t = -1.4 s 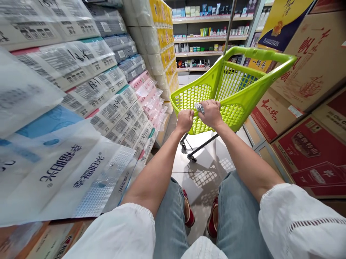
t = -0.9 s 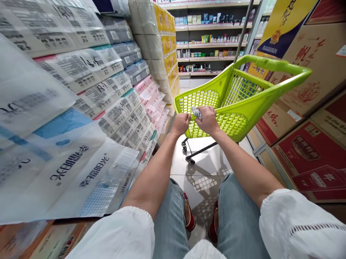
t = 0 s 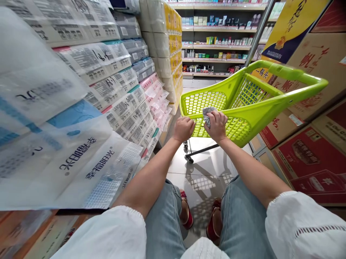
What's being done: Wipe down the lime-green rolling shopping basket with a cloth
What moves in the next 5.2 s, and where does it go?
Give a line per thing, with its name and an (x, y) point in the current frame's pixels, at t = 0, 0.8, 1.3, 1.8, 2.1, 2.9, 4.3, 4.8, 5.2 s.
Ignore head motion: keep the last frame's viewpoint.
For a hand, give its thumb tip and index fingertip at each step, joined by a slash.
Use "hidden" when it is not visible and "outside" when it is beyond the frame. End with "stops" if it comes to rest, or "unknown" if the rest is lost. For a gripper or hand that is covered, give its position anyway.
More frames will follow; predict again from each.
lime-green rolling shopping basket: (235, 108) (229, 109) (229, 107) (229, 107) (229, 107) (232, 103) (228, 101) stops
blue-and-white striped cloth: (209, 116) (195, 133) (194, 130) (195, 119) (198, 133) (207, 115) (206, 113) (208, 126) (215, 113)
left hand: (194, 123)/(193, 124) (190, 122)/(191, 125) (189, 122)/(191, 125) (190, 122)/(192, 124) (191, 123)/(193, 124) (199, 123)/(201, 122) (197, 122)/(199, 121) (200, 123)/(201, 122) (207, 123)/(209, 121)
right hand: (206, 123)/(207, 115) (195, 135)/(192, 134) (195, 133)/(192, 132) (197, 124)/(194, 121) (200, 136)/(197, 135) (208, 118)/(207, 113) (207, 116)/(205, 112) (210, 129)/(207, 126) (217, 116)/(215, 112)

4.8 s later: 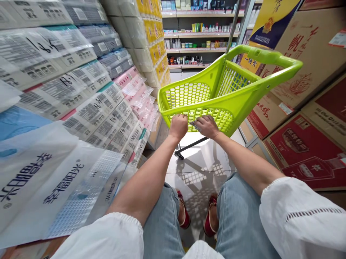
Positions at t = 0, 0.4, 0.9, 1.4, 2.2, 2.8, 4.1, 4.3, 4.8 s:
lime-green rolling shopping basket: (215, 95) (214, 95) (212, 96) (211, 95) (209, 95) (211, 94) (207, 94) stops
blue-and-white striped cloth: (196, 124) (202, 109) (199, 124) (198, 122) (198, 127) (209, 105) (206, 112) (206, 112) (215, 115)
left hand: (186, 121)/(187, 120) (195, 120)/(196, 118) (192, 121)/(194, 120) (191, 120)/(193, 120) (189, 120)/(190, 120) (201, 119)/(202, 118) (199, 118)/(200, 117) (199, 118)/(200, 118) (209, 120)/(210, 119)
right hand: (198, 127)/(195, 124) (203, 112)/(202, 108) (200, 129)/(197, 127) (198, 127)/(194, 125) (200, 130)/(196, 128) (209, 108)/(208, 103) (207, 113)/(205, 109) (207, 114)/(205, 111) (214, 117)/(213, 113)

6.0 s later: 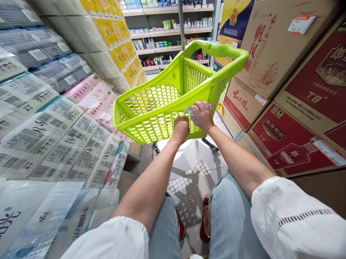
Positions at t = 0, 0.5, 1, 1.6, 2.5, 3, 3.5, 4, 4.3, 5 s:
lime-green rolling shopping basket: (177, 97) (175, 97) (173, 100) (174, 99) (174, 97) (171, 97) (169, 98) (173, 102) (174, 100) (177, 102)
blue-and-white striped cloth: (191, 113) (196, 121) (203, 98) (203, 98) (209, 79) (186, 92) (180, 96) (170, 105) (172, 100) (181, 95)
left hand: (186, 123)/(188, 122) (188, 112)/(189, 105) (178, 99)/(181, 104) (178, 100)/(180, 104) (177, 100)/(180, 104) (177, 101)/(180, 106) (176, 105)/(180, 103) (158, 114)/(160, 119) stops
right hand: (192, 116)/(191, 111) (194, 121)/(194, 115) (198, 102)/(201, 96) (199, 103)/(203, 96) (199, 91)/(201, 81) (187, 93)/(189, 85) (177, 98)/(180, 94) (167, 109)/(170, 101) (174, 105)/(175, 98) (177, 102)/(181, 95)

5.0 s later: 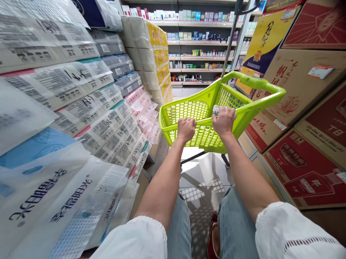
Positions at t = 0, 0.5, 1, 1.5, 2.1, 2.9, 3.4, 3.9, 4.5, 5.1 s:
blue-and-white striped cloth: (216, 111) (200, 118) (186, 124) (195, 120) (188, 123) (176, 126) (178, 126) (183, 121) (185, 122) (184, 125)
left hand: (196, 121)/(196, 126) (190, 123)/(189, 123) (186, 127)/(187, 129) (185, 124)/(186, 128) (185, 126)/(187, 129) (175, 127)/(178, 132) stops
right hand: (213, 115)/(215, 110) (200, 122)/(202, 116) (187, 126)/(189, 121) (195, 123)/(197, 118) (189, 125)/(190, 121) (177, 129)/(178, 125) (178, 129)/(179, 126) (183, 125)/(183, 118) (184, 126)/(182, 116) (185, 131)/(180, 117)

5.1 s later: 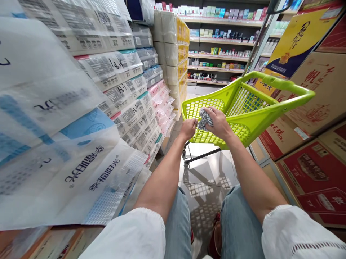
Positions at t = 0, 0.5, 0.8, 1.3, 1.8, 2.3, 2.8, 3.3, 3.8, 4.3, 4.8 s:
lime-green rolling shopping basket: (231, 114) (232, 113) (233, 113) (233, 114) (231, 114) (230, 114) (229, 114) (225, 115) (223, 114) stops
blue-and-white striped cloth: (204, 119) (212, 122) (202, 124) (210, 121) (211, 123) (210, 123) (217, 118) (211, 120) (207, 118) (206, 118) (220, 117)
left hand: (196, 122)/(198, 126) (197, 121)/(197, 126) (196, 122)/(197, 126) (203, 119)/(204, 123) (203, 119)/(203, 124) (203, 119)/(203, 124) (199, 117)/(197, 123) (203, 116)/(202, 122) (204, 118)/(204, 122) (203, 118)/(204, 122) (212, 113)/(212, 117)
right hand: (204, 126)/(202, 111) (210, 123)/(209, 115) (204, 125)/(202, 117) (209, 123)/(209, 116) (212, 123)/(212, 116) (212, 122)/(211, 116) (219, 120)/(219, 114) (215, 119)/(214, 113) (210, 119)/(209, 114) (208, 120)/(206, 114) (223, 117)/(221, 110)

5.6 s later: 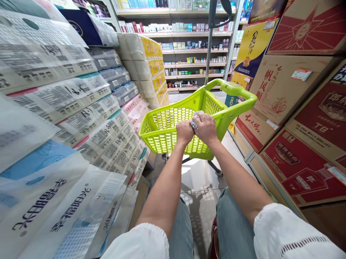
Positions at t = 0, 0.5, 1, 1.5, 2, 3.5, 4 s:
blue-and-white striped cloth: (195, 122) (194, 122) (207, 115) (218, 115) (213, 123) (223, 109) (222, 114)
left hand: (191, 123)/(193, 127) (191, 123)/(192, 128) (202, 116)/(203, 119) (207, 114)/(207, 120) (207, 114)/(207, 120) (213, 107)/(213, 114) (215, 108)/(214, 115)
right hand: (196, 125)/(194, 119) (195, 125)/(194, 119) (207, 120)/(205, 112) (217, 119)/(219, 112) (213, 127)/(211, 121) (223, 113)/(222, 104) (223, 117)/(221, 110)

